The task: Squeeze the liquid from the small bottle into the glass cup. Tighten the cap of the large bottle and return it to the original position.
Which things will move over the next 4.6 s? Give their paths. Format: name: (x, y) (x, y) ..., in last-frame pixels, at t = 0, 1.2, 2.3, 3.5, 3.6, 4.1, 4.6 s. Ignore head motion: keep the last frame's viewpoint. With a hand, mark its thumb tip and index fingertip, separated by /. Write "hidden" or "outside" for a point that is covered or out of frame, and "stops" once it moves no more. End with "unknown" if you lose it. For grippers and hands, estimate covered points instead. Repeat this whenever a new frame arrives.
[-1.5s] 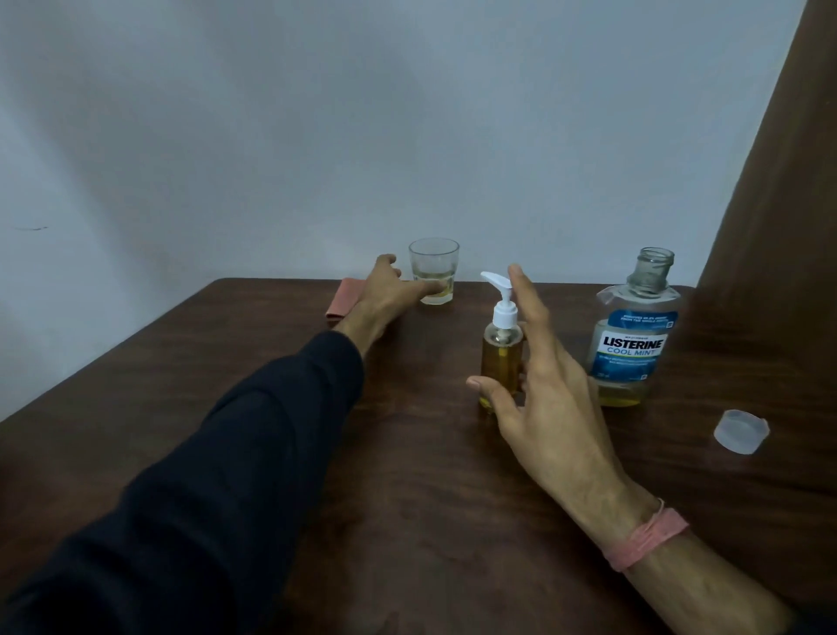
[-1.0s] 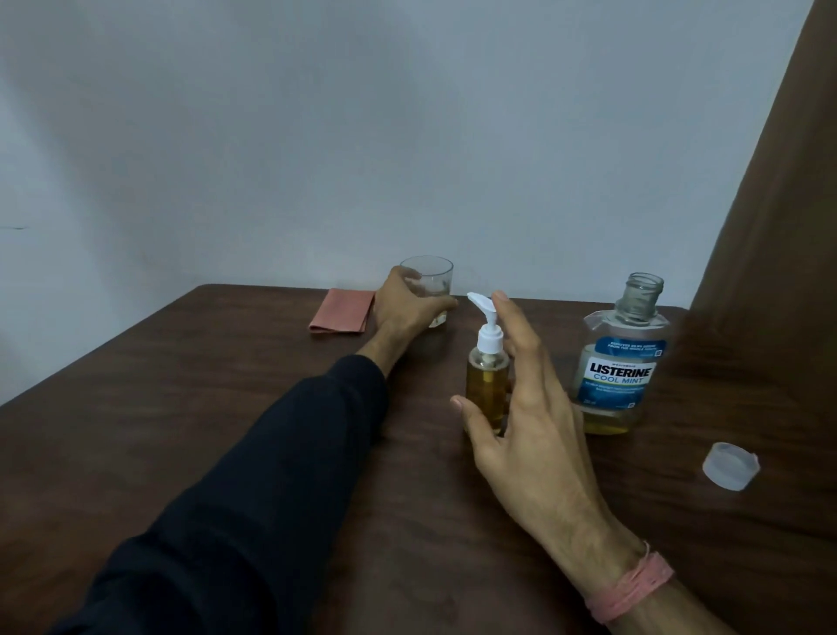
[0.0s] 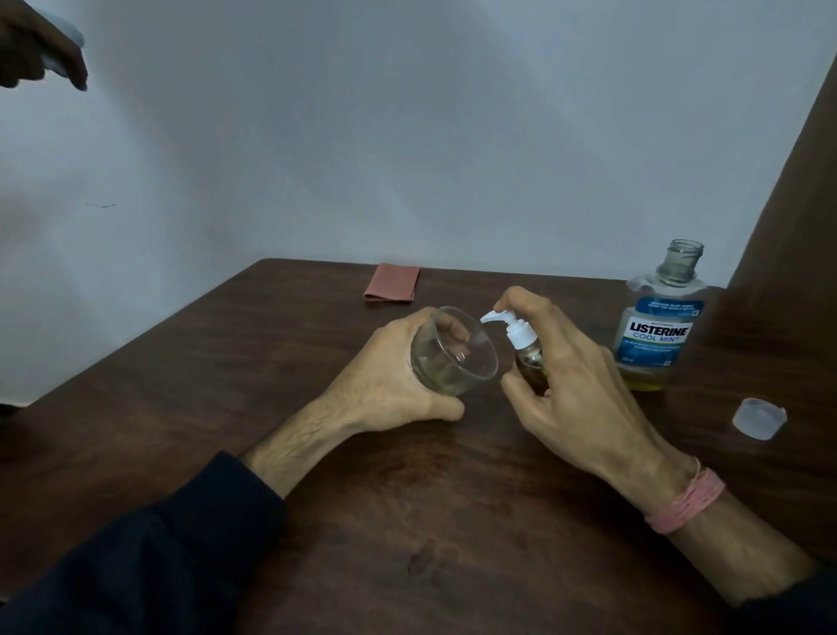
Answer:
clear glass cup: (452, 354) (460, 354) (458, 356) (466, 269) (465, 267) (462, 260) (462, 260)
small pump bottle: (531, 360) (530, 360) (543, 352) (536, 336) (536, 335) stops
left hand: (462, 407)/(464, 336) (471, 400)/(466, 327) (487, 370)/(456, 318) (480, 278)/(445, 249) (479, 275)/(446, 248) (476, 277)/(431, 243) (531, 385)/(529, 343)
right hand: (509, 373)/(499, 300) (502, 382)/(487, 307) (519, 354)/(560, 268) (517, 358)/(539, 294) (518, 357)/(540, 293) (516, 356)/(539, 294) (508, 357)/(531, 306)

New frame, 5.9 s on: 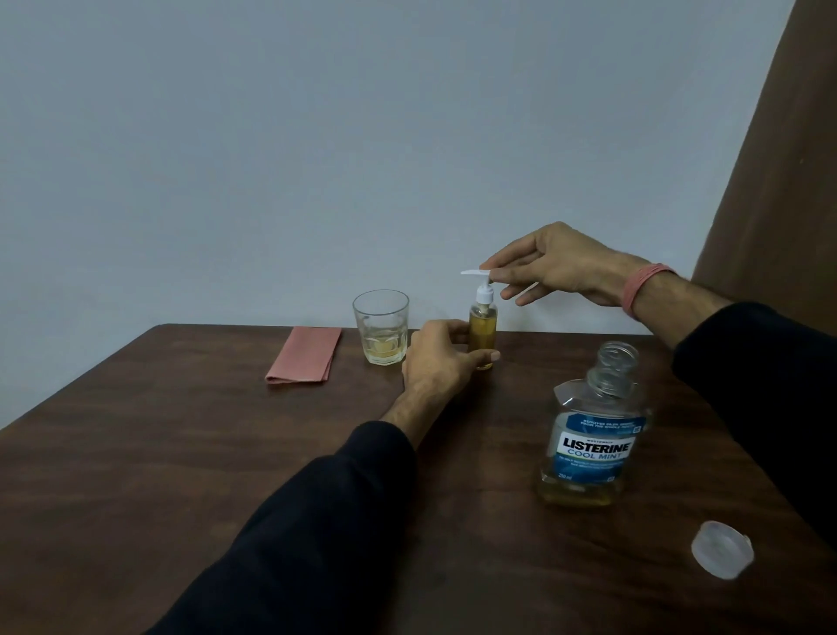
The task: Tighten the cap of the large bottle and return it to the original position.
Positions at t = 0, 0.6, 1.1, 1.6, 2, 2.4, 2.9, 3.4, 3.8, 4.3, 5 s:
large Listerine bottle: (595, 439) (595, 439) (599, 441) (620, 513) (540, 528) (457, 492) (405, 478) (403, 480) (401, 495) (402, 491) (398, 502)
translucent bottle cap: (722, 549) (722, 549) (722, 549) (715, 556) (647, 435) (478, 357) (407, 371) (394, 395) (401, 405) (410, 391) (401, 403)
left hand: (501, 352)/(469, 329) (494, 366)/(457, 327) (601, 461)/(564, 389) (627, 528)/(585, 441) (544, 541)/(509, 437) (458, 499)/(444, 424) (413, 481)/(406, 408) (414, 478)/(406, 413) (415, 483)/(407, 422) (417, 485)/(409, 421) (416, 484)/(406, 429)
right hand: (495, 279)/(488, 272) (502, 304)/(497, 280) (625, 417)/(593, 383) (727, 610)/(675, 544) (617, 450)/(636, 410) (493, 351)/(490, 336) (412, 375)/(427, 348) (413, 398)/(394, 354) (409, 415)/(416, 358) (449, 389)/(420, 369) (413, 415)/(407, 350)

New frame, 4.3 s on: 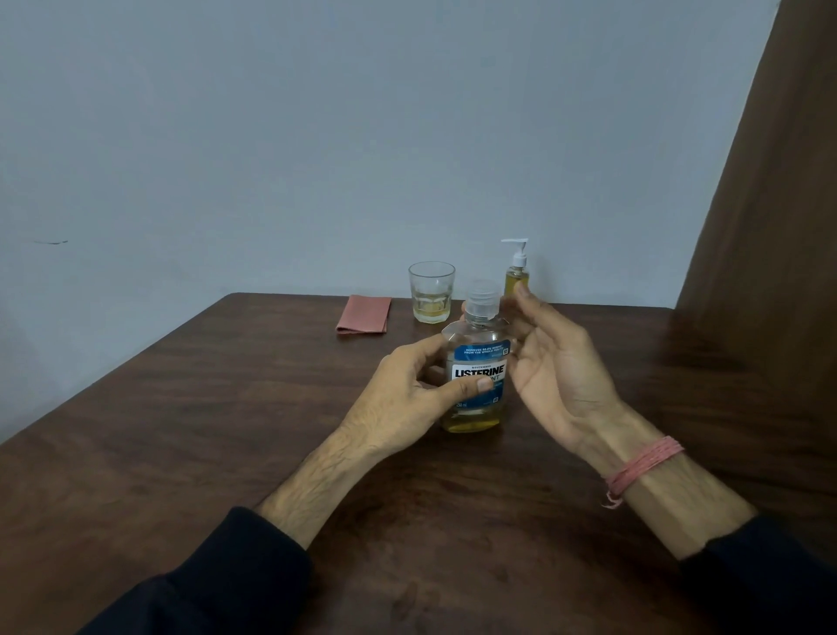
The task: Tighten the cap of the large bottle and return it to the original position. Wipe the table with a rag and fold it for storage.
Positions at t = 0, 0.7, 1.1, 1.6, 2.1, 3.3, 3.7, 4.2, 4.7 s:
large Listerine bottle: (477, 369) (477, 370) (478, 371) (479, 371) (506, 351) (610, 278) stops
translucent bottle cap: (483, 300) (482, 300) (484, 300) (484, 300) (515, 285) (620, 231) stops
left hand: (484, 374)/(473, 335) (484, 371)/(474, 337) (487, 372)/(474, 343) (486, 380)/(473, 345) (496, 397)/(482, 367) (597, 312)/(579, 296) (587, 327)/(568, 290) (413, 334)/(400, 322) (374, 331)/(364, 338)
right hand: (512, 296)/(485, 291) (488, 311)/(481, 270) (493, 311)/(486, 273) (491, 316)/(489, 278) (509, 396)/(507, 359) (605, 312)/(606, 297) (599, 321)/(622, 299) (498, 342)/(505, 324) (423, 371)/(420, 339)

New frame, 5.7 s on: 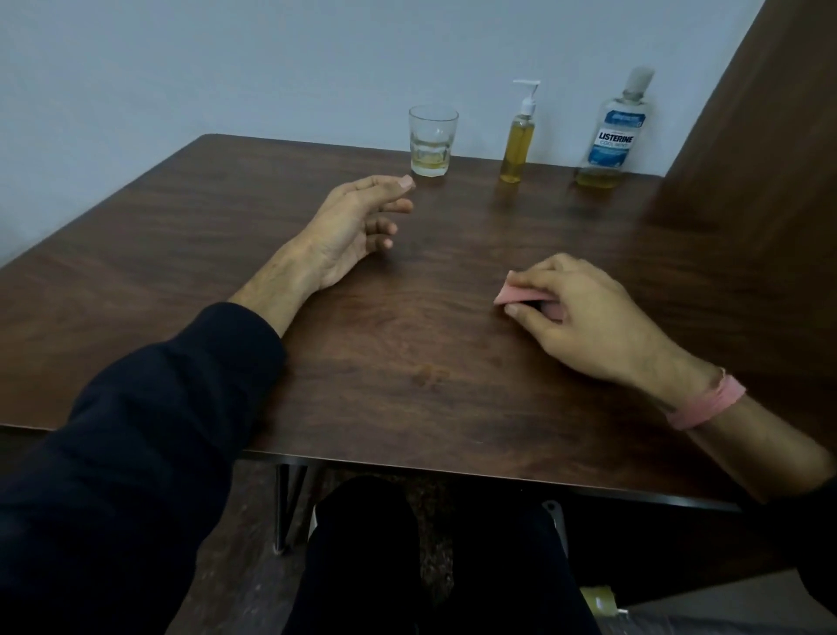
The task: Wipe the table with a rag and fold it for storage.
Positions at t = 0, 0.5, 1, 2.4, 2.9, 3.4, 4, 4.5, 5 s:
pink folded rag: (526, 293) (517, 340) (436, 429) (547, 225) (575, 251) (617, 290) (477, 436) (503, 423) (444, 310)
left hand: (408, 185)/(409, 193) (417, 207)/(415, 211) (423, 208)/(419, 215) (422, 211)/(426, 214) (406, 173)/(381, 210) (406, 161)/(375, 211) (483, 373)/(456, 376) (470, 339)/(453, 322) (429, 277)/(408, 244)
right hand: (504, 308)/(501, 276) (543, 353)/(507, 309) (478, 455)/(433, 393) (558, 241)/(540, 221) unknown

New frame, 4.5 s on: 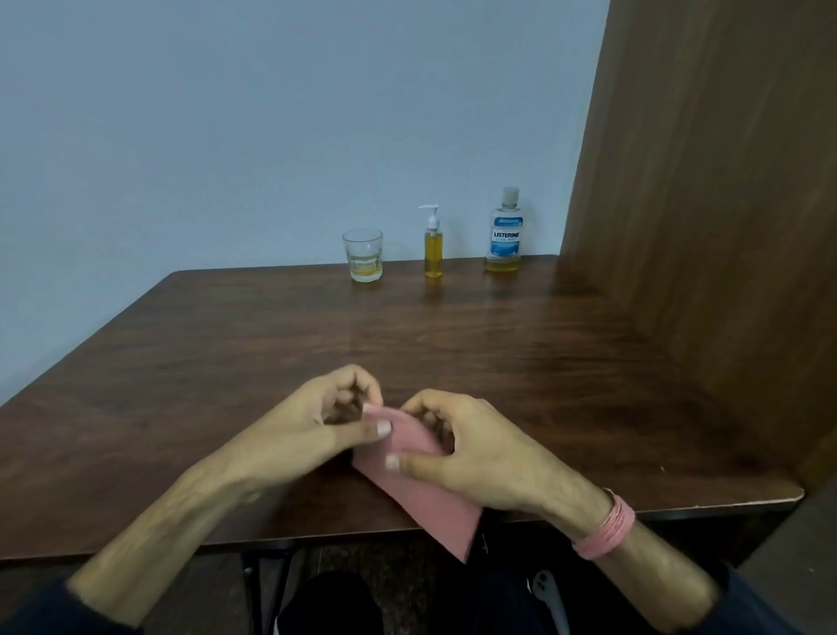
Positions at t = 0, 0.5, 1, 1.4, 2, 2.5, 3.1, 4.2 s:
pink folded rag: (418, 482) (375, 396) (379, 383) (380, 376) (358, 353) (317, 281) (315, 276) (313, 274)
left hand: (385, 417)/(372, 405) (359, 371)/(343, 345) (347, 350)/(356, 355) (355, 354)/(345, 361) (344, 342)/(310, 336) (307, 301)/(311, 269) (302, 273)/(293, 259) (293, 279)/(286, 265)
right hand: (390, 454)/(398, 424) (385, 371)/(398, 375) (383, 373)/(374, 355) (391, 361)/(387, 325) (370, 350)/(379, 346) (336, 294)/(327, 278) (324, 285)/(322, 280) (324, 284)/(320, 280)

